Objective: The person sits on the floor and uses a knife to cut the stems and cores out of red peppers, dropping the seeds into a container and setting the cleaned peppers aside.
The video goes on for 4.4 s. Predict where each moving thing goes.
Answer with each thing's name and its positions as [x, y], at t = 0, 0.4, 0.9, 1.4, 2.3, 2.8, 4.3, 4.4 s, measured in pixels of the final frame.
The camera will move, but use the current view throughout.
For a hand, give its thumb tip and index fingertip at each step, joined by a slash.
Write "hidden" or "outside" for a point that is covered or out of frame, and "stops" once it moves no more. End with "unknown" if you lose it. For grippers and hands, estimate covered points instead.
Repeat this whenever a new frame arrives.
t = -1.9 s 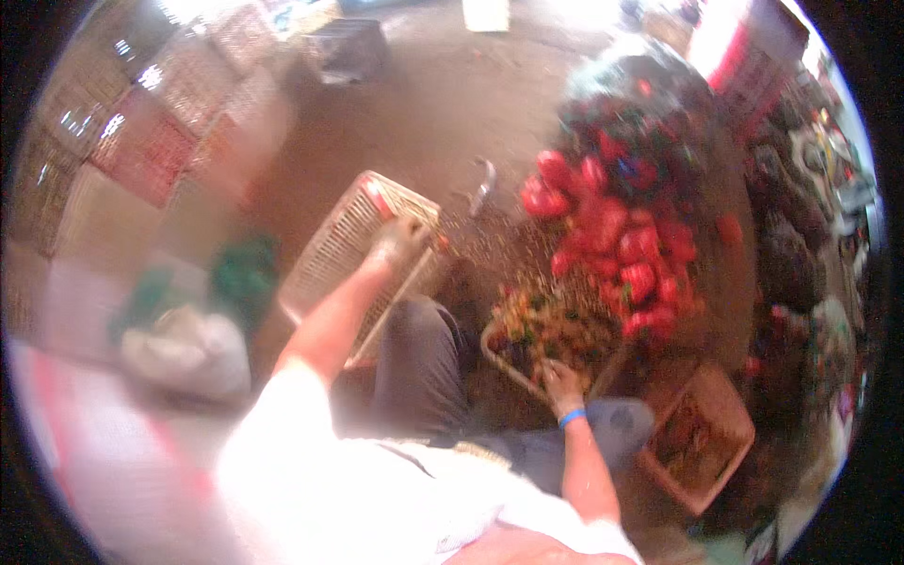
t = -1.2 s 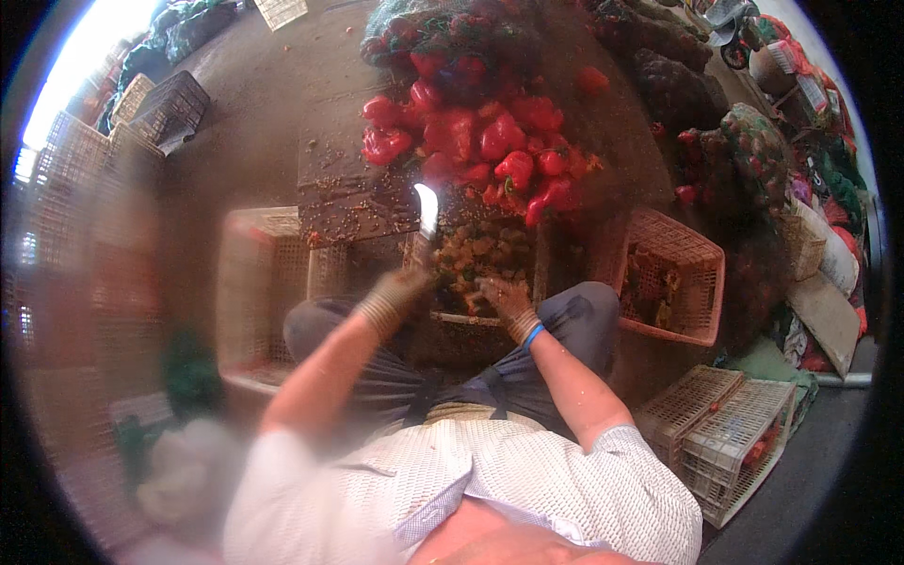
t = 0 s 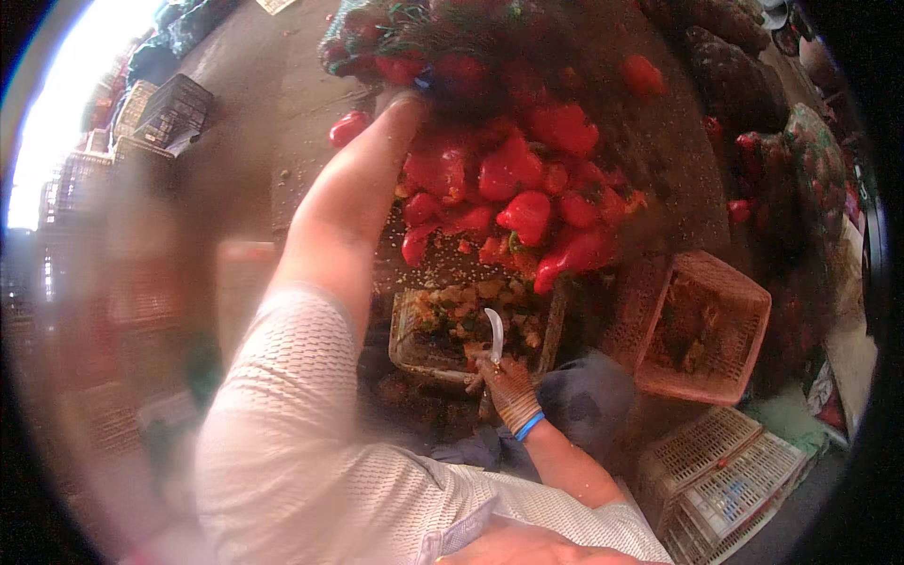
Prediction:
curved knife: [496, 345] [489, 353] [473, 400] [477, 405] [487, 415] [461, 425] [517, 390] [508, 388]
red pepper with long green stem: hidden [341, 172] [410, 416] [370, 434] [453, 423] [440, 435] [462, 419] [456, 415]
left hand: [422, 111]/[409, 103] [363, 171]/[355, 144] [420, 378]/[417, 349] [398, 387]/[372, 357] [473, 404]/[463, 371] [457, 428]/[468, 413] [461, 420]/[467, 382] [467, 417]/[472, 382]
right hand: [478, 360]/[473, 357] [472, 373]/[471, 368] [469, 414]/[467, 403] [422, 416]/[424, 397] [463, 423]/[477, 387] [465, 437]/[457, 398] [486, 408]/[499, 387] [475, 408]/[493, 385]

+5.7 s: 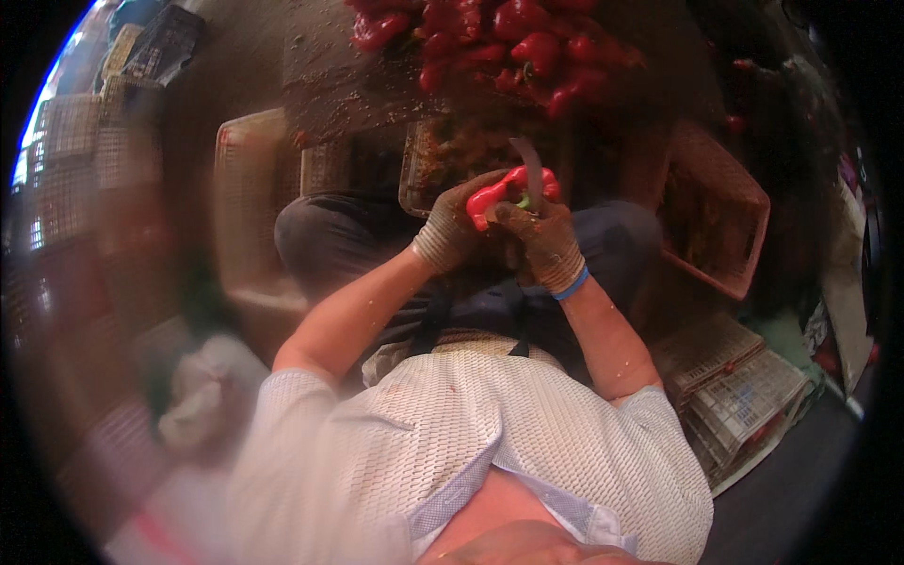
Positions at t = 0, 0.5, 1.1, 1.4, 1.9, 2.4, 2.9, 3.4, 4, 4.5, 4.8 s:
curved knife: [534, 181] [604, 163] [573, 171] [542, 175] [530, 182] [507, 171] [544, 156] [526, 178] [564, 146] [532, 137] [501, 144]
red pepper with long green stem: [508, 195] [512, 176] [289, 182] [248, 246] hidden hidden hidden hidden hidden hidden hidden
large red pepper: [379, 30] [379, 30] [379, 30] [379, 30] [379, 30] [364, 27] [484, 197] [484, 220] [509, 186] [487, 153] [497, 160]
pepper core with green stem: hidden [561, 189] [543, 195] [516, 199] [507, 199] hidden hidden hidden hidden hidden hidden
left hand: [513, 224]/[508, 171] [507, 185]/[501, 173] [266, 207]/[275, 199] [245, 255]/[228, 249] [382, 61]/[373, 32] [359, 15]/[364, 18] [495, 170]/[487, 157] [492, 183]/[486, 188] [508, 145]/[516, 153] [472, 163]/[471, 135] [488, 175]/[496, 149]
right hand: [501, 204]/[501, 204] [565, 195]/[558, 193] [540, 192]/[540, 195] [508, 201]/[514, 210] [499, 202]/[509, 204] [484, 184]/[501, 184] [518, 177]/[518, 161] [495, 198]/[493, 182] [526, 159]/[530, 138] [514, 165]/[519, 146] [498, 192]/[507, 174]

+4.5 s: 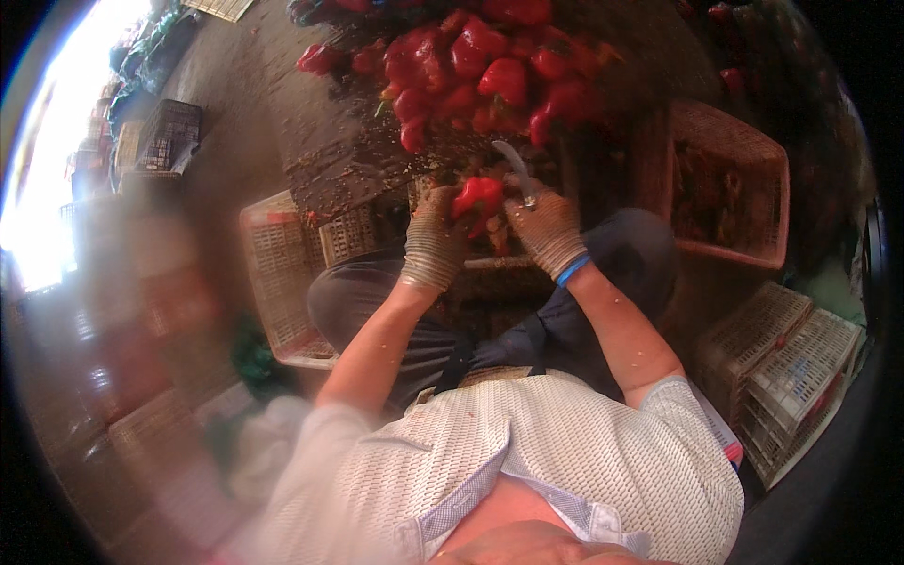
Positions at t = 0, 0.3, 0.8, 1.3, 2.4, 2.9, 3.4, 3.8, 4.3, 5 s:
curved knife: [520, 172] [495, 184] [526, 216] [531, 212] [525, 120] [233, 216] [374, 97] [437, 97] [445, 118] [552, 84]
large red pepper: [479, 202] [491, 206] [448, 200] [498, 262] [352, 141] [368, 148] [383, 155] [401, 149] [437, 170] [404, 148]
red pepper piece: hidden hidden hidden hidden [502, 139] [236, 246] hidden hidden hidden hidden
left hand: [468, 214]/[459, 187] [482, 225]/[483, 199] [432, 187]/[429, 176] [498, 254]/[496, 224] [318, 137]/[347, 123] [336, 145]/[351, 135] [351, 137]/[373, 136] [381, 130]/[389, 126] [414, 128]/[432, 128] [356, 118]/[385, 104]
right hand: [508, 207]/[510, 184] [503, 232]/[509, 211] [507, 235]/[513, 224] [504, 254]/[504, 234] [494, 150]/[504, 157] [245, 251]/[245, 233] [370, 142]/[377, 125] [419, 135]/[427, 119] [425, 162]/[436, 146] [529, 100]/[528, 117]

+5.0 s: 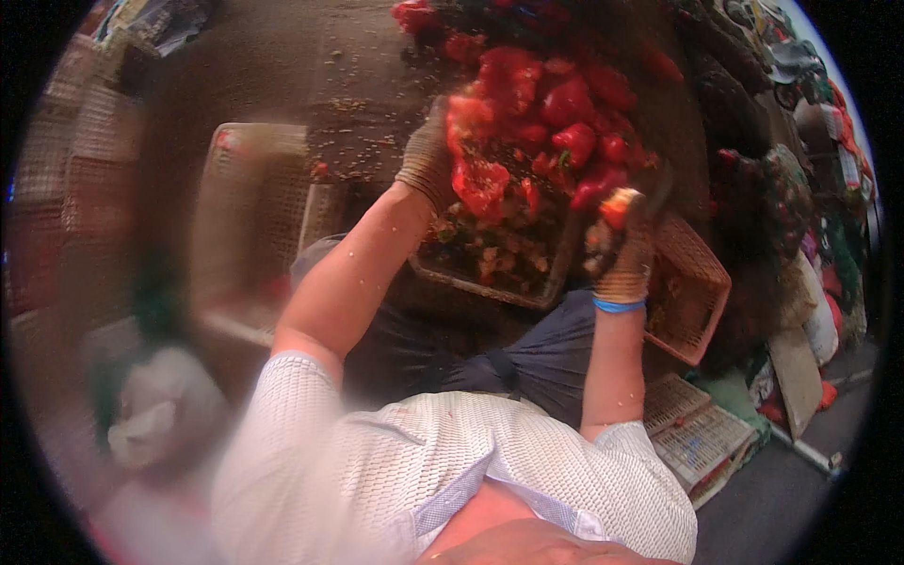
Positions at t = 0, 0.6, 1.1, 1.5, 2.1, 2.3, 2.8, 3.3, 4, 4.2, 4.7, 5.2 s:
curved knife: [657, 198] [590, 216] [609, 239] [576, 219] [530, 233] [517, 229] [494, 237] [496, 234] [528, 233] [508, 222] [530, 265] [537, 253]
large red pepper: [476, 158] [273, 232] hidden hidden hidden hidden hidden hidden hidden hidden hidden hidden
small red pepper: [415, 16] [415, 16] [415, 16] [415, 16] [415, 16] [415, 16] [424, 77] [437, 165] [525, 261] [493, 202] [491, 221] [514, 261]
pale seedy pepper core: [619, 206] [551, 234] [571, 243] [539, 237] [502, 255] [496, 247] hidden hidden hidden hidden hidden hidden
left hand: [445, 95]/[479, 101] [228, 192]/[222, 178] [568, 269]/[566, 240] [508, 254]/[511, 236] [252, 244]/[231, 219] [305, 175]/[286, 137] [419, 36]/[423, 26] [444, 158]/[443, 147] [543, 273]/[521, 221] [512, 204]/[502, 185] [505, 236]/[484, 171] [516, 265]/[511, 230]
right hand: [636, 200]/[612, 206] [563, 228]/[549, 231] [572, 256]/[565, 238] [524, 260]/[525, 233] [506, 248]/[500, 252] [491, 242]/[491, 253] [477, 246]/[483, 261] [481, 246]/[490, 253] [508, 274]/[514, 252] [499, 263]/[502, 237] [501, 279]/[501, 274] [514, 278]/[509, 262]

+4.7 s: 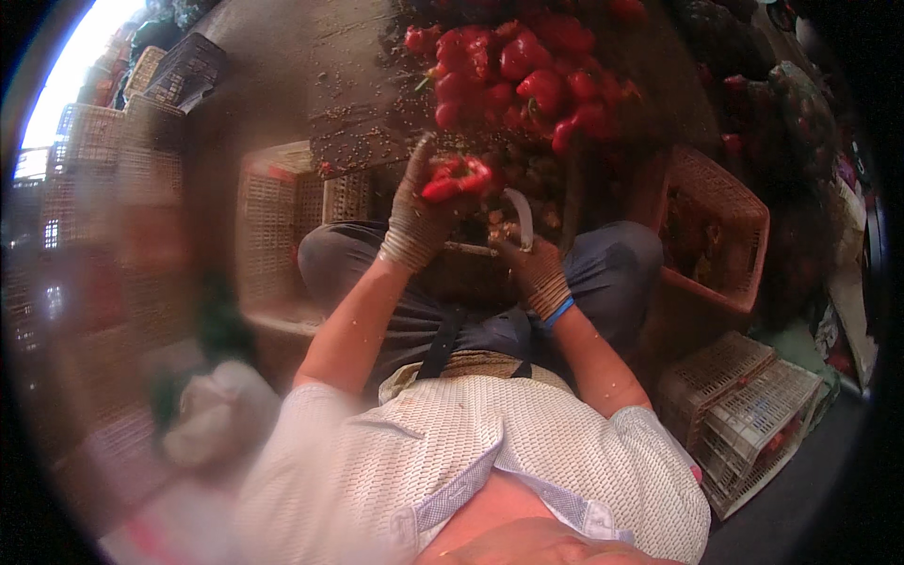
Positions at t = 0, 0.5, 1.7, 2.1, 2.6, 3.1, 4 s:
curved knife: [524, 223] [524, 208] [525, 206] [535, 194] [519, 193] [523, 189] [545, 191]
small red pepper: [456, 179] [502, 217] [507, 227] [516, 215] [505, 213] [515, 206] [515, 219]
left hand: [473, 191]/[437, 135] [496, 219]/[489, 188] [486, 180]/[492, 189] [505, 208]/[497, 193] [497, 215]/[491, 209] [521, 215]/[520, 207] [517, 216]/[516, 199]
right hand: [494, 240]/[499, 239] [501, 235]/[501, 224] [495, 241]/[499, 222] [512, 223]/[509, 218] [502, 223]/[508, 202] [506, 222]/[515, 197] [522, 214]/[525, 211]

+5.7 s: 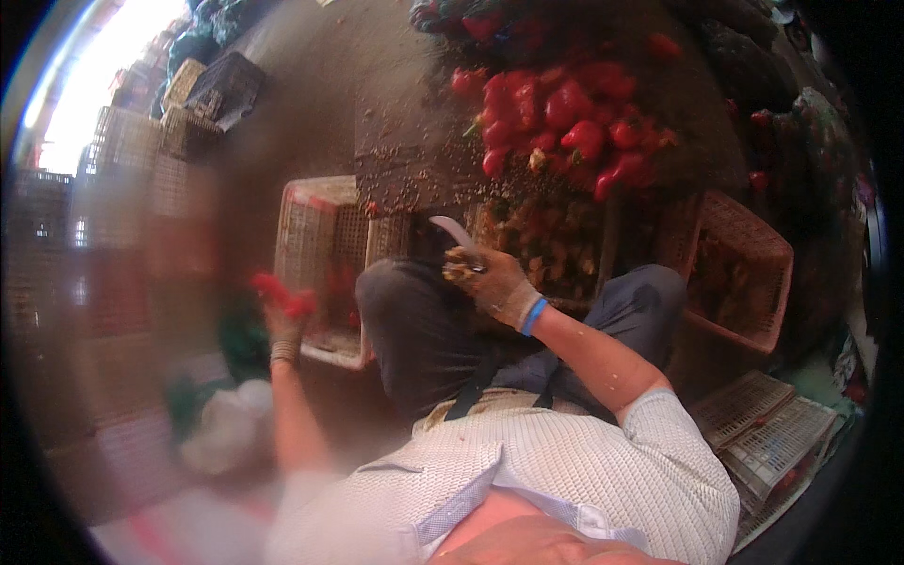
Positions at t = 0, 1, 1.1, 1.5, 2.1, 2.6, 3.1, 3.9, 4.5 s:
curved knife: [460, 239] [532, 232] [540, 229] [591, 222] [612, 211] [642, 199] [608, 194] [599, 189] [560, 214]
flattened red pepper: [511, 100] [516, 90] [517, 84] [533, 168] [583, 223] [555, 192] [559, 199] [512, 222] [312, 276]
left hand: [300, 296]/[279, 280] [507, 100]/[513, 74] [508, 89]/[510, 65] [519, 155]/[516, 132] [572, 221]/[584, 204] [540, 194]/[542, 176] [542, 198]/[542, 179] [501, 211]/[494, 199] [287, 259]/[271, 245]
right hand: [451, 272]/[448, 261] [519, 248]/[521, 262] [526, 241]/[527, 257] [567, 239]/[569, 233] [583, 225]/[593, 201] [614, 206]/[606, 197] [581, 210]/[591, 194] [579, 205]/[582, 209] [543, 235]/[553, 233]

